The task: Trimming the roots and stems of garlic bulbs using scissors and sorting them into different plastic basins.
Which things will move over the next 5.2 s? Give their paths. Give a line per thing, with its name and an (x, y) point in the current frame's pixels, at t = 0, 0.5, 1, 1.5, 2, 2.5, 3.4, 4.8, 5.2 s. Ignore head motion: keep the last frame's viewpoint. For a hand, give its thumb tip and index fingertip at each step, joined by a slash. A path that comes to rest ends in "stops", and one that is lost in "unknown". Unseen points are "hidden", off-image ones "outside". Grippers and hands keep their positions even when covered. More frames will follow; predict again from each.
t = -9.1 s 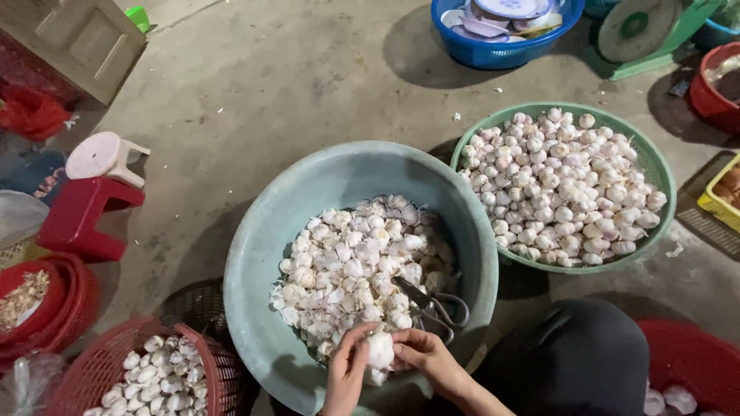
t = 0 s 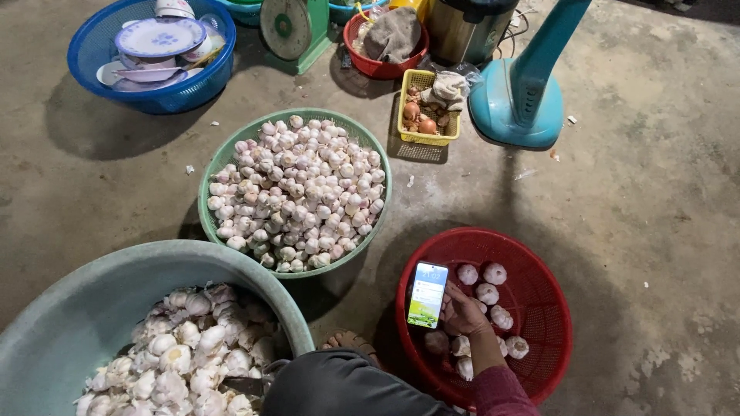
smartphone: (427, 295) (354, 327) stops
right hand: (444, 286)/(434, 277) (441, 266)/(439, 254) outside outside outside outside outside outside outside

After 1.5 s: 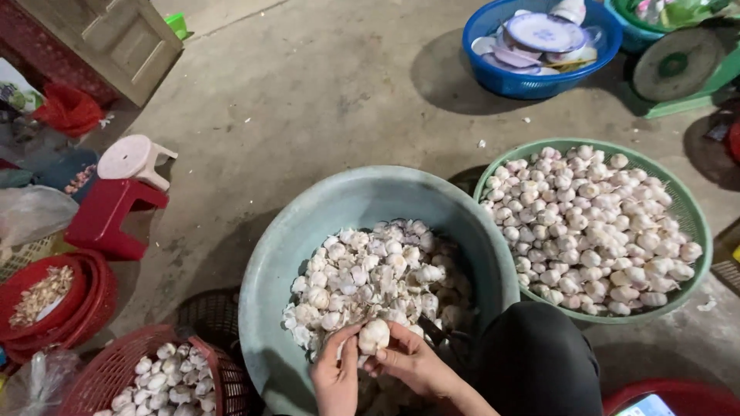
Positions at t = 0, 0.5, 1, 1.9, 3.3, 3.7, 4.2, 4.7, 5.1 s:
white garlic bulb: (373, 336) (366, 342) (375, 345) (370, 343) (388, 344) (389, 353) (386, 352) (367, 348) (360, 360)
left hand: (351, 339)/(358, 328) (359, 346)/(361, 327) (366, 350)/(368, 334) (354, 336)/(353, 332) (378, 341)/(381, 318) (372, 355)/(383, 324) (359, 333)/(371, 320) (347, 332)/(350, 312) (337, 335)/(345, 326)
right hand: (377, 352)/(369, 330) (372, 354)/(362, 337) (380, 350)/(371, 330) (367, 358)/(393, 357) (385, 333)/(399, 360) (399, 326)/(405, 361) (395, 342)/(390, 334) (366, 362)/(371, 335) (362, 377)/(357, 349)

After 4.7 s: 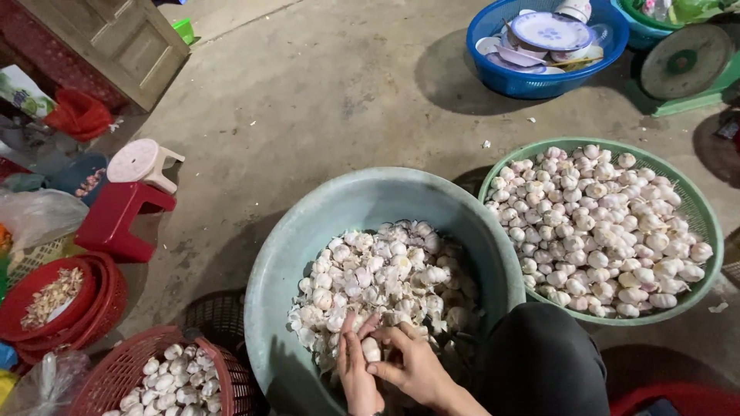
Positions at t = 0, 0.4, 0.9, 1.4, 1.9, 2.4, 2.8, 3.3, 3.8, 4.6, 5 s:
left hand: (350, 334)/(353, 314) (340, 336)/(348, 327) (355, 346)/(355, 337) (370, 354)/(363, 334) (345, 340)/(359, 320) (370, 342)/(374, 331) (364, 336)/(375, 337) (366, 338)/(379, 340) (360, 336)/(376, 332) (350, 333)/(376, 338) (356, 333)/(371, 337)
right hand: (369, 364)/(374, 337) (365, 379)/(360, 351) (377, 359)/(369, 329) (377, 360)/(370, 328) (382, 353)/(373, 329) (383, 345)/(386, 346) (380, 354)/(386, 358) (382, 352)/(390, 361) (393, 357)/(386, 356) (390, 363)/(384, 363) (383, 368)/(388, 365)

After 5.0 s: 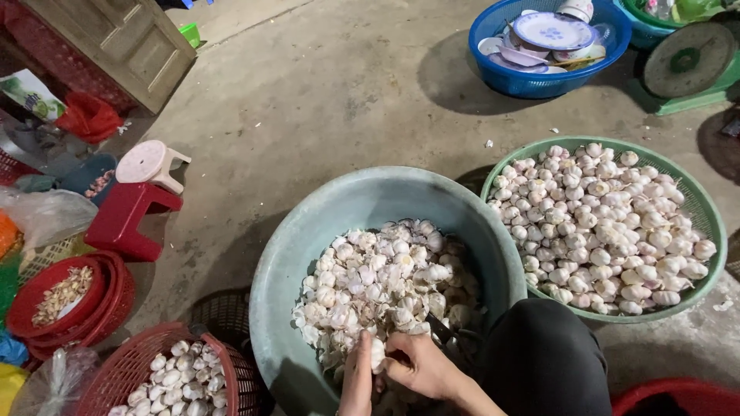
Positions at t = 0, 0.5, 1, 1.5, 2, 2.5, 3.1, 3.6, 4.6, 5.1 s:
white garlic bulb: (376, 354) (375, 357) (376, 352) (375, 355) (373, 356) (374, 354) outside hidden hidden hidden
left hand: (360, 328)/(376, 333) (365, 332)/(380, 342) (362, 331)/(378, 330) (361, 331)/(371, 337) (354, 332)/(368, 335) (359, 332)/(375, 339) outside (328, 380)/(325, 366) outside (382, 350)/(374, 329)
right hand: (387, 363)/(392, 360) (383, 356)/(391, 364) (384, 358)/(391, 360) (396, 362)/(389, 361) (387, 366)/(386, 360) (385, 365)/(389, 361) (410, 332)/(405, 325) (403, 329)/(399, 323) (397, 335)/(390, 331) (400, 331)/(394, 328)

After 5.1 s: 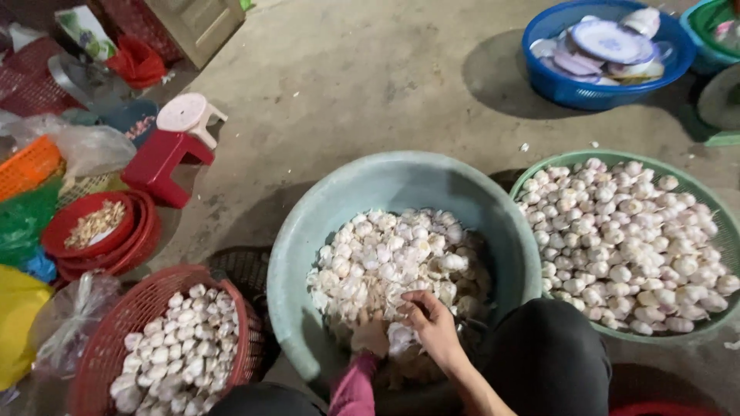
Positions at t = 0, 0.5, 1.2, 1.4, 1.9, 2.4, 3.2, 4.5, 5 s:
white garlic bulb: hidden (372, 317) (385, 330) (395, 324) (391, 330) (390, 331) (374, 321) (377, 328) (374, 322)
left hand: (384, 324)/(379, 303) (355, 293)/(372, 299) (374, 330)/(376, 346) (383, 332)/(391, 336) (387, 329)/(375, 299) (382, 334)/(387, 309) (360, 316)/(361, 308) (368, 315)/(370, 311) (358, 319)/(371, 304)
right hand: (408, 303)/(402, 300) (387, 312)/(381, 303) (396, 307)/(389, 333) (407, 299)/(390, 317) (402, 302)/(412, 328) (397, 305)/(408, 327) (378, 328)/(393, 337) (383, 321)/(382, 321) (384, 319)/(391, 328)

